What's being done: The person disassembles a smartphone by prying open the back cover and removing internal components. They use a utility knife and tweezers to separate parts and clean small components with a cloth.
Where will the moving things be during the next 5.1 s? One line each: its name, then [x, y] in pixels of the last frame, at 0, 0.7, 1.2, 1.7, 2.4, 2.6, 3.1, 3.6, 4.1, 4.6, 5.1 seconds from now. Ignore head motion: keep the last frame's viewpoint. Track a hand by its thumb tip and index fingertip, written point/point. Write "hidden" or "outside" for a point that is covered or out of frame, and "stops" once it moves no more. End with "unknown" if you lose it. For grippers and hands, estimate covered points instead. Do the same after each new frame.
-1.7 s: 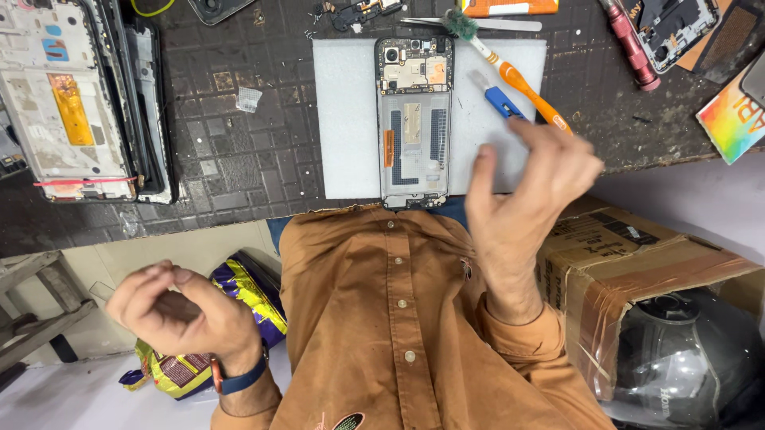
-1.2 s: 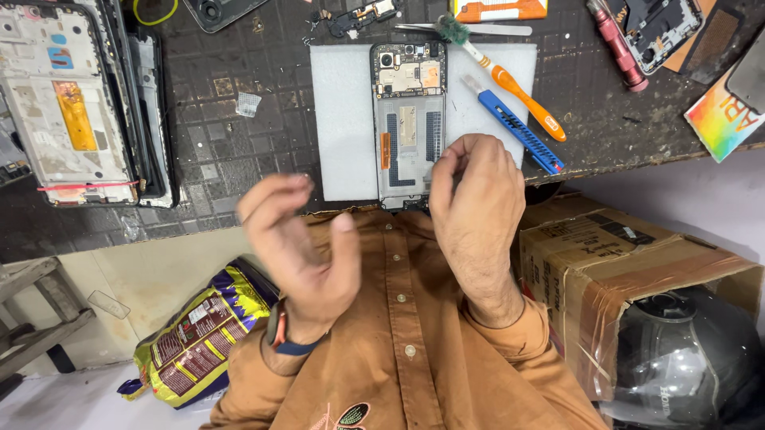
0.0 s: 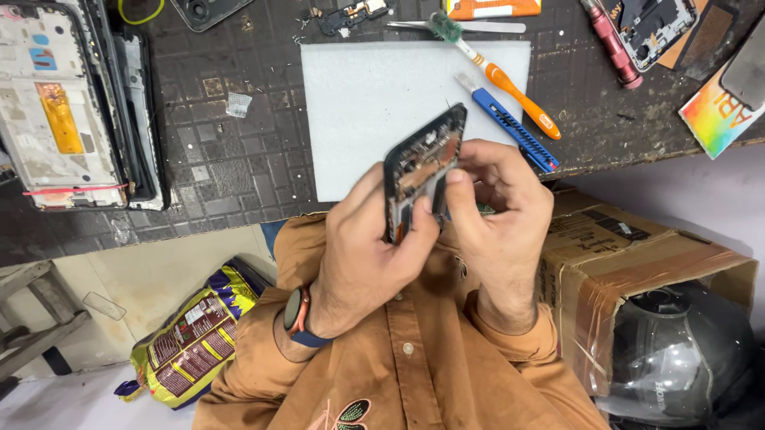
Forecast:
opened smartphone with exposed circuit board: [423, 174] [425, 180] [423, 186] [394, 178] [414, 211] [415, 212] [417, 217] [393, 230] [388, 221] [373, 208] [378, 225]
left hand: [424, 204]/[429, 165] [427, 209]/[431, 172] [427, 213]/[431, 176] [407, 194]/[400, 161] [401, 224]/[415, 169] [397, 234]/[417, 177] [403, 240]/[416, 180] [411, 232]/[404, 198] [437, 210]/[413, 159] [404, 198]/[397, 177] [404, 209]/[385, 191]
right hand: [456, 171]/[461, 152] [452, 179]/[461, 161] [453, 186]/[463, 167] [444, 177]/[459, 151] [435, 184]/[450, 170] [435, 186]/[450, 172] [431, 185]/[446, 176] [427, 188]/[439, 183] [421, 190]/[445, 181] [432, 185]/[446, 185] [414, 195]/[434, 190]

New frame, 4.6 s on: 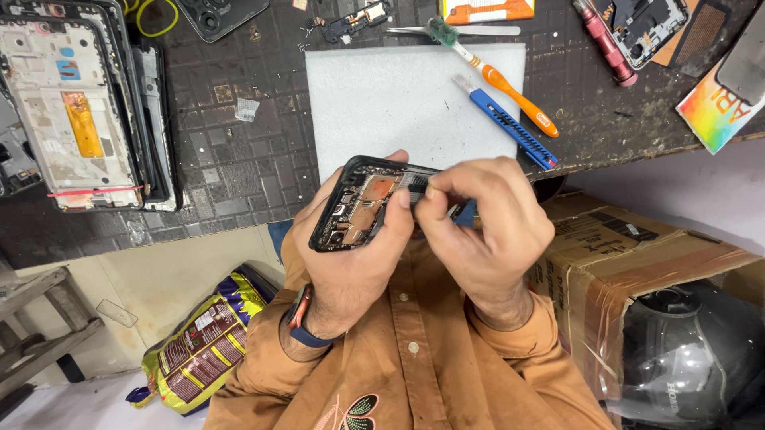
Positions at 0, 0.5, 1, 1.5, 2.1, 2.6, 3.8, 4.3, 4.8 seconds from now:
opened smartphone with exposed circuit board: [377, 203] [382, 219] [390, 215] [408, 187] [398, 182] [380, 180] [354, 160] [368, 147] [354, 150]
left hand: [406, 193]/[399, 173] [406, 204]/[387, 186] [409, 199]/[393, 182] [422, 179]/[407, 155] [409, 175]/[400, 147] [397, 160]/[382, 140] [385, 151]/[353, 131] [391, 155]/[360, 111] [382, 128]/[366, 111]
right hand: [434, 181]/[446, 179] [416, 191]/[435, 184] [417, 186]/[434, 177] [425, 152]/[441, 146] [404, 143]/[432, 134] [402, 142]/[425, 135] [408, 131]/[421, 123] [421, 127]/[428, 124] [399, 173]/[424, 136]

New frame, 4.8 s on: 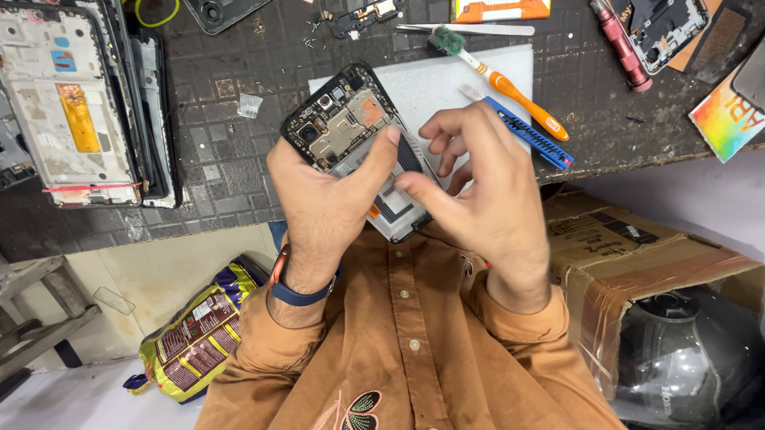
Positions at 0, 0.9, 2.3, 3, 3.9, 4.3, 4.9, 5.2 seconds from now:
opened smartphone with exposed circuit board: [362, 153] [368, 157] [378, 157] [388, 158] [378, 164] [352, 163] [365, 212] [360, 216]
left hand: [391, 132]/[375, 114] [395, 135]/[366, 102] [405, 133]/[381, 100] [368, 137]/[408, 109] [337, 163]/[399, 115] [344, 220]/[372, 126] [388, 268]/[351, 181] [388, 269]/[350, 182]
right hand: [407, 178]/[435, 141] [426, 175]/[431, 166] [439, 185]/[427, 173] [437, 194]/[430, 176] [436, 201]/[435, 176] [402, 230]/[406, 218] [397, 238]/[403, 226] [401, 242]/[406, 230]

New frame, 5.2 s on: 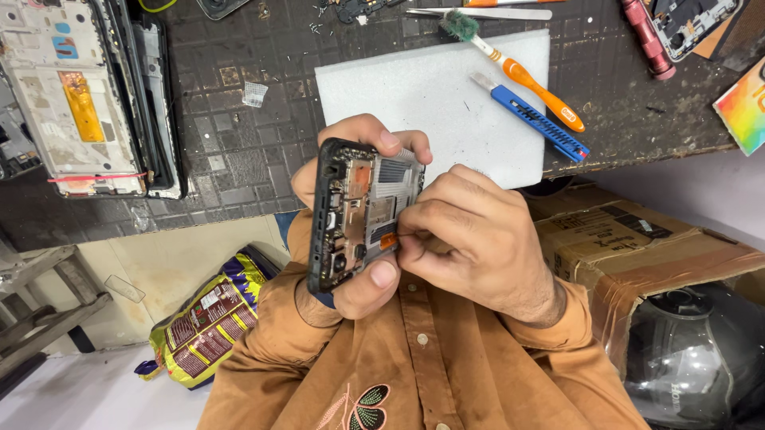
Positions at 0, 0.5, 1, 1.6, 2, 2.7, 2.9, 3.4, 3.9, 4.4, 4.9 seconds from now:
opened smartphone with exposed circuit board: [365, 211] [361, 209] [362, 223] [351, 202] [363, 218] [340, 166] [337, 145] [342, 147] [350, 137] stops
blue utility knife: [534, 119] [534, 119] [534, 119] [534, 119] [534, 119] [534, 119] [538, 120] [533, 118] [509, 170] [427, 214] [441, 204]
left hand: [392, 268]/[355, 177] [390, 262]/[347, 173] [397, 273]/[346, 187] [376, 261]/[339, 146] [397, 267]/[355, 187] [346, 224]/[338, 123] [315, 193]/[329, 102] [298, 171]/[334, 87] [311, 152]/[348, 66] [311, 142]/[353, 73] [314, 137]/[367, 85]
right hand: [406, 238]/[412, 226] [408, 232]/[409, 212] [403, 238]/[412, 228] [413, 234]/[416, 216] [402, 233]/[408, 219] [461, 201]/[473, 195] [518, 146]/[540, 133] [514, 129]/[525, 111] [492, 169]/[508, 153] [431, 220]/[420, 196] [431, 207]/[418, 187]

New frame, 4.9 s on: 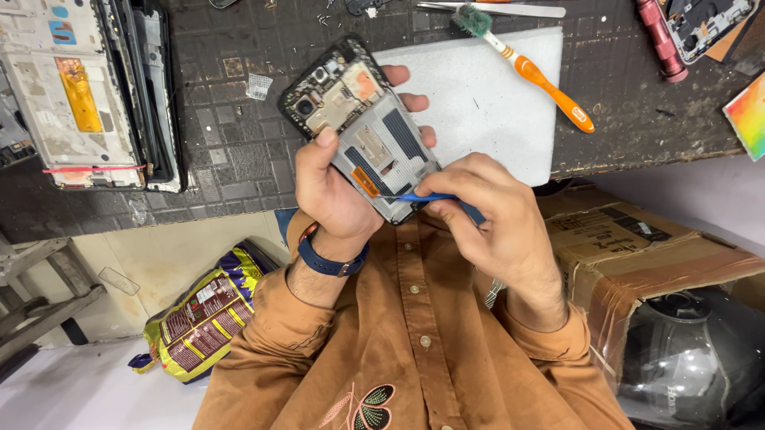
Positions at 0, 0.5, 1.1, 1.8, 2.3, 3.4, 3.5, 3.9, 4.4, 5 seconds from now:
opened smartphone with exposed circuit board: [361, 129] [357, 132] [357, 134] [364, 145] [362, 145] [361, 150] stops
blue utility knife: [451, 203] [443, 205] [454, 204] [425, 221] [430, 224] [567, 234] [559, 220] [497, 238] [443, 225] [443, 220]
left hand: [324, 132]/[378, 80] [319, 138]/[364, 82] [320, 149]/[358, 87] [355, 187]/[369, 97] [339, 174]/[365, 102] [330, 168]/[363, 102] [332, 167]/[365, 101] [327, 168]/[360, 103] [325, 171]/[359, 108] [329, 173]/[366, 106]
right hand: [439, 206]/[427, 185] [437, 208]/[431, 185] [442, 196]/[445, 173] [400, 214]/[407, 198] [402, 228]/[403, 210] [575, 268]/[581, 210] [582, 267]/[569, 193] [494, 248]/[495, 222] [432, 226]/[445, 211] [436, 216]/[445, 207]

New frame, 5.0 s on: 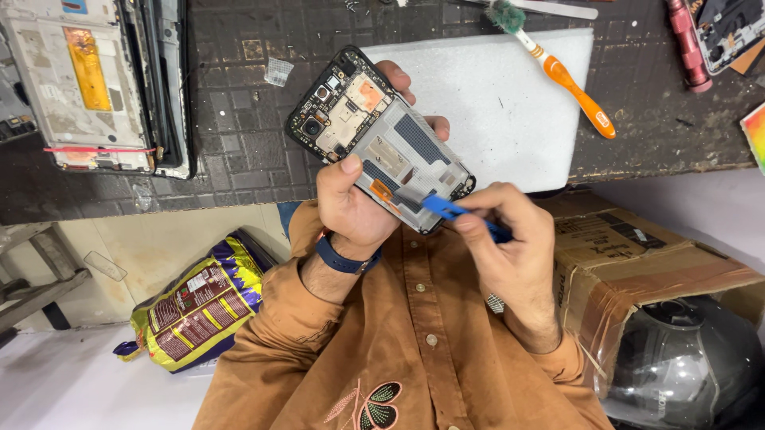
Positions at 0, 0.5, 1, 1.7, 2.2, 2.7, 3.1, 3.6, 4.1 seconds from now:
opened smartphone with exposed circuit board: [379, 141] [396, 168] [397, 188] [397, 182] [395, 191] [395, 186] [391, 182] [390, 155] [423, 131]
blue utility knife: [464, 217] [440, 225] [427, 225] [446, 228] [422, 232] [421, 221] [435, 228] [463, 223] [498, 232]
left hand: [351, 162]/[391, 92] [374, 226]/[371, 109] [377, 276]/[372, 138] [392, 242]/[380, 138] [388, 245]/[374, 143] [391, 241]/[374, 144] [379, 235]/[358, 132] [324, 176]/[381, 98] [393, 159]/[397, 58]
right hand: [453, 213]/[462, 203] [428, 224]/[428, 199] [425, 232]/[436, 218] [433, 230]/[437, 208] [425, 237]/[433, 225] [425, 231]/[432, 213] [431, 247]/[437, 232] [439, 230]/[457, 204] [505, 257]/[501, 209]

